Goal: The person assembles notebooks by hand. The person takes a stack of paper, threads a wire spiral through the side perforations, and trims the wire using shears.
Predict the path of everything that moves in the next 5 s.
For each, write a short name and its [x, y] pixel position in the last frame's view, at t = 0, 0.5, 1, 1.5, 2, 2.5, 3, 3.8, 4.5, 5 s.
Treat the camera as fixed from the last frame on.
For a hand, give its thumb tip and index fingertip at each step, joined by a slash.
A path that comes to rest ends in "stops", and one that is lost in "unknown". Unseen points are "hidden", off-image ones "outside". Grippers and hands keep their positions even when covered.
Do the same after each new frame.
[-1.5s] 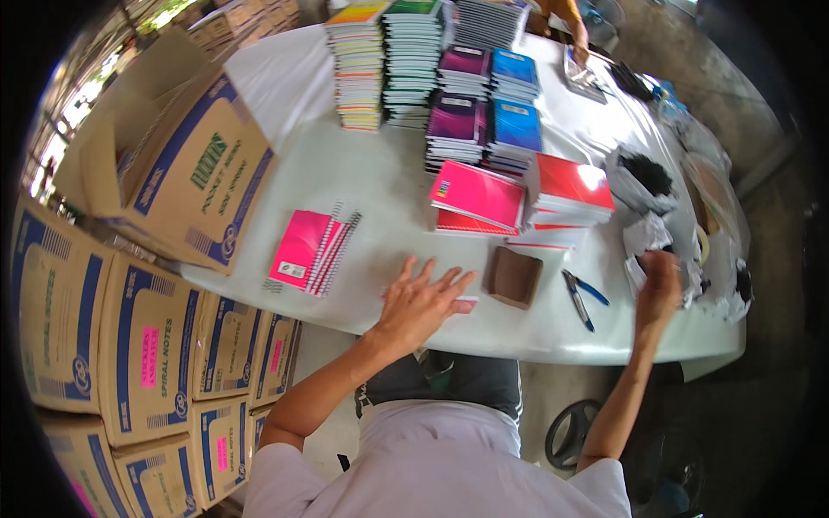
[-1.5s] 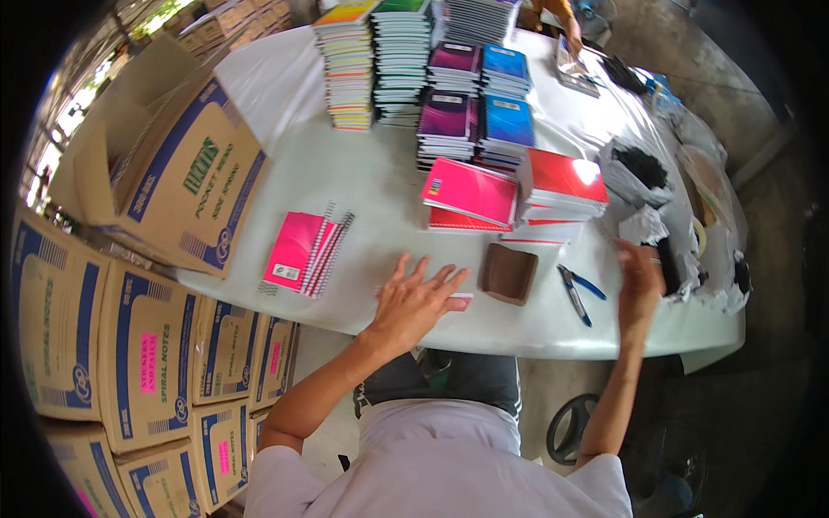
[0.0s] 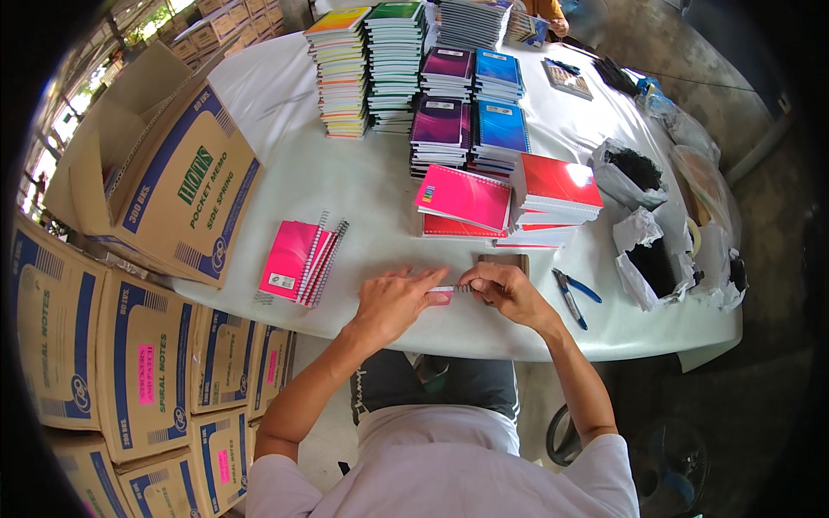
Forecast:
pink notebook: [414, 295] [416, 299] hidden hidden hidden [419, 331] [427, 328] [410, 325] [417, 307] [425, 300]
brown pad: [504, 268] [504, 268] [504, 268] [504, 268] [504, 268] [504, 268] [504, 268] [464, 318] [452, 285] [443, 272]
black wire spiral: [469, 287] [488, 293] [483, 310] [482, 317] [481, 325] [494, 339] [483, 330] [492, 334] [464, 317] [466, 301]
black wire spiral: hidden hidden hidden hidden [311, 136] [669, 259] hidden hidden hidden hidden
left hand: [441, 299]/[441, 268] [445, 303]/[452, 267] [440, 323]/[456, 297] [433, 316]/[450, 295] [443, 332]/[465, 307] [446, 341]/[468, 315] [453, 335]/[462, 294] [433, 333]/[445, 278] [429, 318]/[428, 245] [428, 308]/[396, 226]
right hand: [472, 290]/[463, 285] [469, 295]/[467, 288] [354, 174]/[335, 162] [308, 151]/[302, 133] [337, 142]/[329, 135] [674, 272]/[673, 257] [476, 339]/[477, 318] [493, 325]/[472, 306] [465, 302]/[441, 286] [454, 288]/[435, 274]

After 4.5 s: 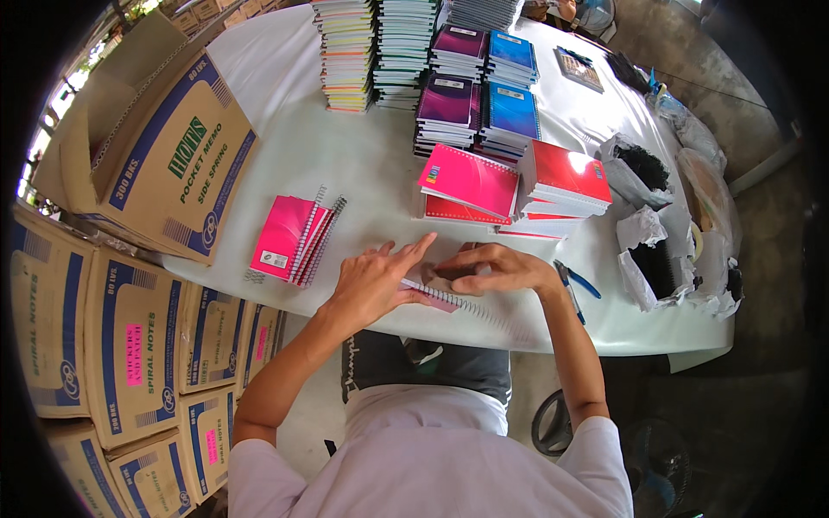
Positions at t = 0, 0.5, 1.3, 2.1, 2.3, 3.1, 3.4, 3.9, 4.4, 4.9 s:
pink notebook: [414, 293] [424, 286] [441, 292] [406, 257] [397, 267] [403, 270] [358, 237] [279, 239] [293, 242] [287, 240]
brown pad: [453, 273] [445, 258] [440, 264] [516, 263] [512, 269] stops
blue-handled wire shears: [571, 281] [571, 281] [571, 281] [571, 281] [569, 282] [426, 329] [437, 275] [446, 266] stops
black wire spiral: [464, 307] [466, 290] [465, 298] [413, 242] [413, 279] [421, 271] [360, 245] [254, 236] [268, 237] [268, 235]
left hand: [426, 305]/[430, 229] [426, 294]/[396, 207] [435, 294]/[391, 212] [392, 275]/[391, 236] [397, 308]/[391, 262] [402, 304]/[399, 260] [348, 287]/[342, 236] [255, 212]/[250, 194] [285, 233]/[280, 195] [352, 231]/[349, 182]
right hand: [466, 292]/[440, 272] [456, 276]/[435, 259] [451, 277]/[435, 261] [513, 290]/[525, 252] [556, 287]/[572, 258] [421, 339]/[417, 325] [423, 291]/[428, 263] [315, 264]/[286, 242] [358, 257]/[335, 232] [454, 200]/[456, 181]

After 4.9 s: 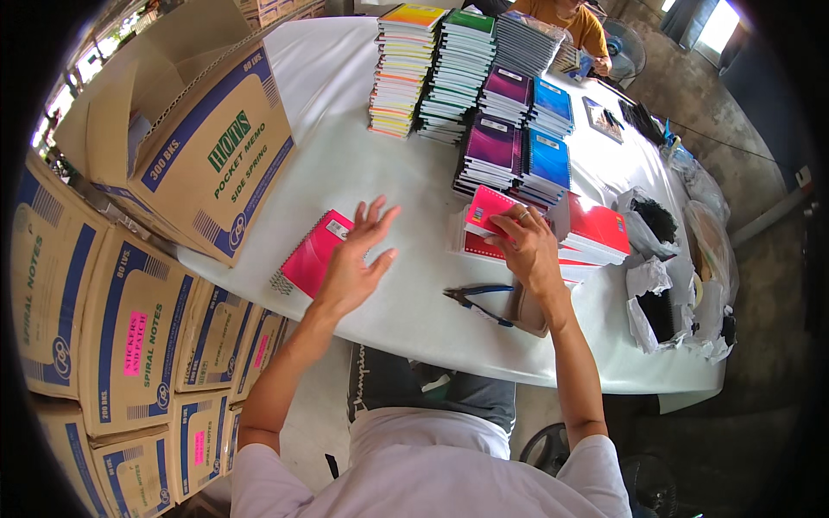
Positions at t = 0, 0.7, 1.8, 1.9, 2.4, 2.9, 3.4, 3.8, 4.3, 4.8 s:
pink notebook: [506, 218] [506, 215] [506, 217] [525, 176] [467, 302] [455, 331] [458, 334] [458, 333] [459, 330] [457, 327]
left hand: [392, 255]/[397, 207] [450, 254]/[452, 208] [477, 227]/[455, 176] [476, 218]/[449, 172] [436, 303]/[445, 253] [474, 348]/[493, 294] [466, 339]/[489, 308] [471, 345]/[488, 302] [474, 340]/[485, 300] [474, 334]/[489, 297]
right hand: [490, 238]/[494, 220] [491, 231]/[494, 219] [505, 218]/[506, 193] [517, 208]/[520, 176] [488, 319]/[515, 282] [477, 342]/[481, 323] [631, 299]/[640, 298] [657, 291]/[659, 293] [639, 290]/[642, 275] [500, 339]/[501, 321]

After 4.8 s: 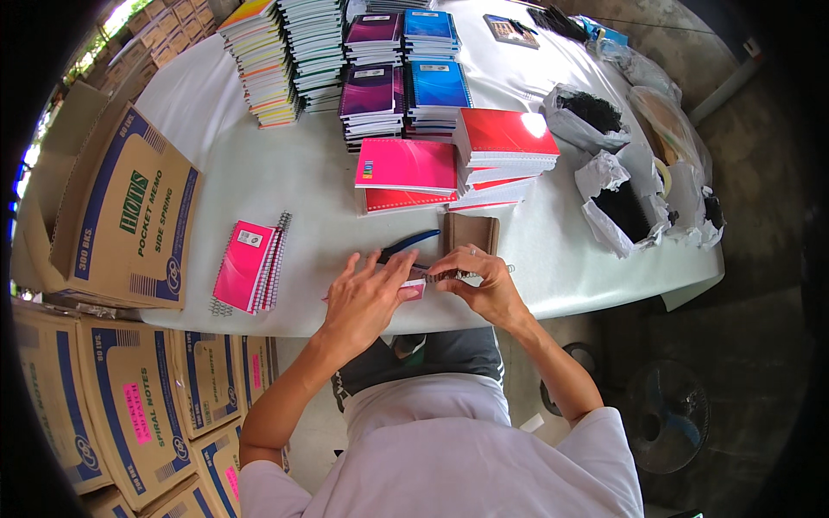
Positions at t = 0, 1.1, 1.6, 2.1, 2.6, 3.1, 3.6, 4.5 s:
pink notebook: [386, 291] [386, 299] [389, 308] [377, 306] [396, 285] [390, 287] [392, 286] [403, 285]
brown pad: [471, 236] [471, 236] [472, 240] [430, 282] [428, 247] [425, 259] [412, 267] [387, 256]
black wire spiral: [460, 273] [472, 293] [463, 310] [455, 304] [435, 269] [444, 279] [444, 289] [417, 280]
left hand: [410, 293]/[413, 250] [419, 305]/[418, 274] [423, 322]/[428, 276] [402, 316]/[401, 251] [402, 292]/[391, 220] [400, 294]/[384, 219] [400, 293]/[345, 214] [398, 290]/[327, 220]
right hand: [437, 290]/[429, 271] [447, 299]/[440, 285] [473, 272]/[470, 242] [457, 294]/[437, 286] [443, 259]/[421, 249] [430, 277]/[411, 263] [427, 276]/[408, 263] [396, 278]/[379, 258]

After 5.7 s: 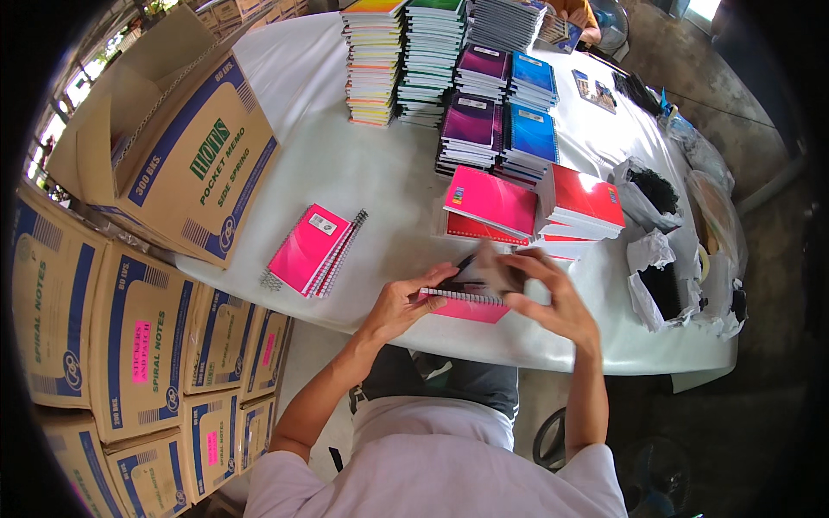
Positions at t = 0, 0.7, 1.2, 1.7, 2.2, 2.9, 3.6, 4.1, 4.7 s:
pink notebook: [464, 306] [434, 313] [401, 259] [402, 261] [317, 237] [310, 242] stops
pink notebook: [491, 199] [491, 199] [491, 199] [491, 199] [491, 199] [491, 206] [448, 290] [449, 313] [451, 310]
brown pad: [497, 268] [560, 300] stops
blue-handled wire shears: [461, 269] [461, 269] [465, 277] [430, 312] [456, 291] [497, 289] stops
black wire spiral: [477, 298] [477, 311] [415, 263] [420, 260] [339, 242] [333, 248] stops
left hand: [444, 304]/[449, 271] [434, 318]/[450, 288] [402, 298]/[394, 256] [393, 302]/[398, 253] [317, 302]/[324, 243] [425, 275]/[436, 230] [425, 297]/[440, 254] [470, 323]/[486, 282] [467, 322]/[476, 285]
right hand: [506, 304]/[507, 263] [457, 315]/[443, 304] [467, 292]/[461, 267] [429, 328]/[426, 303] [466, 299]/[460, 275] [469, 214]/[455, 190] [492, 293]/[521, 256] [475, 327]/[478, 307] [646, 271]/[648, 264]

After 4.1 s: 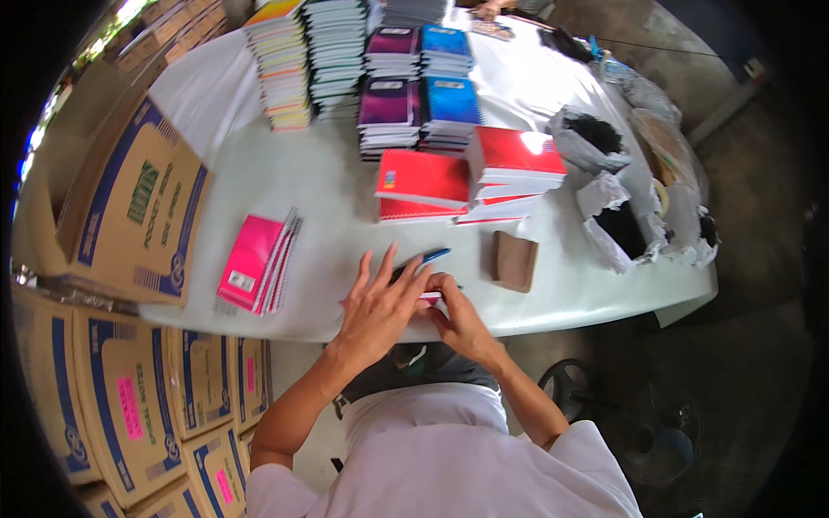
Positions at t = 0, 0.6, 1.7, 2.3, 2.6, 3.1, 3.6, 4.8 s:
brown pad: [514, 262] [514, 262] [514, 262] [514, 262] [514, 262] [502, 252] [456, 275] [493, 267]
black wire spiral: hidden hidden [455, 288] [458, 288] [460, 294] [462, 323] [467, 308] [420, 291]
left hand: [423, 305]/[428, 260] [419, 305]/[419, 266] [421, 301]/[428, 259] [418, 301]/[425, 257] [425, 299]/[441, 262] [420, 318]/[433, 267] [406, 310]/[402, 243] [411, 302]/[413, 266]
right hand: [432, 307]/[428, 287] [601, 211]/[602, 204] [448, 289]/[439, 285] [452, 292]/[448, 280] [457, 299]/[444, 282] [507, 291]/[488, 261] [470, 273]/[445, 277] [475, 292]/[480, 254]

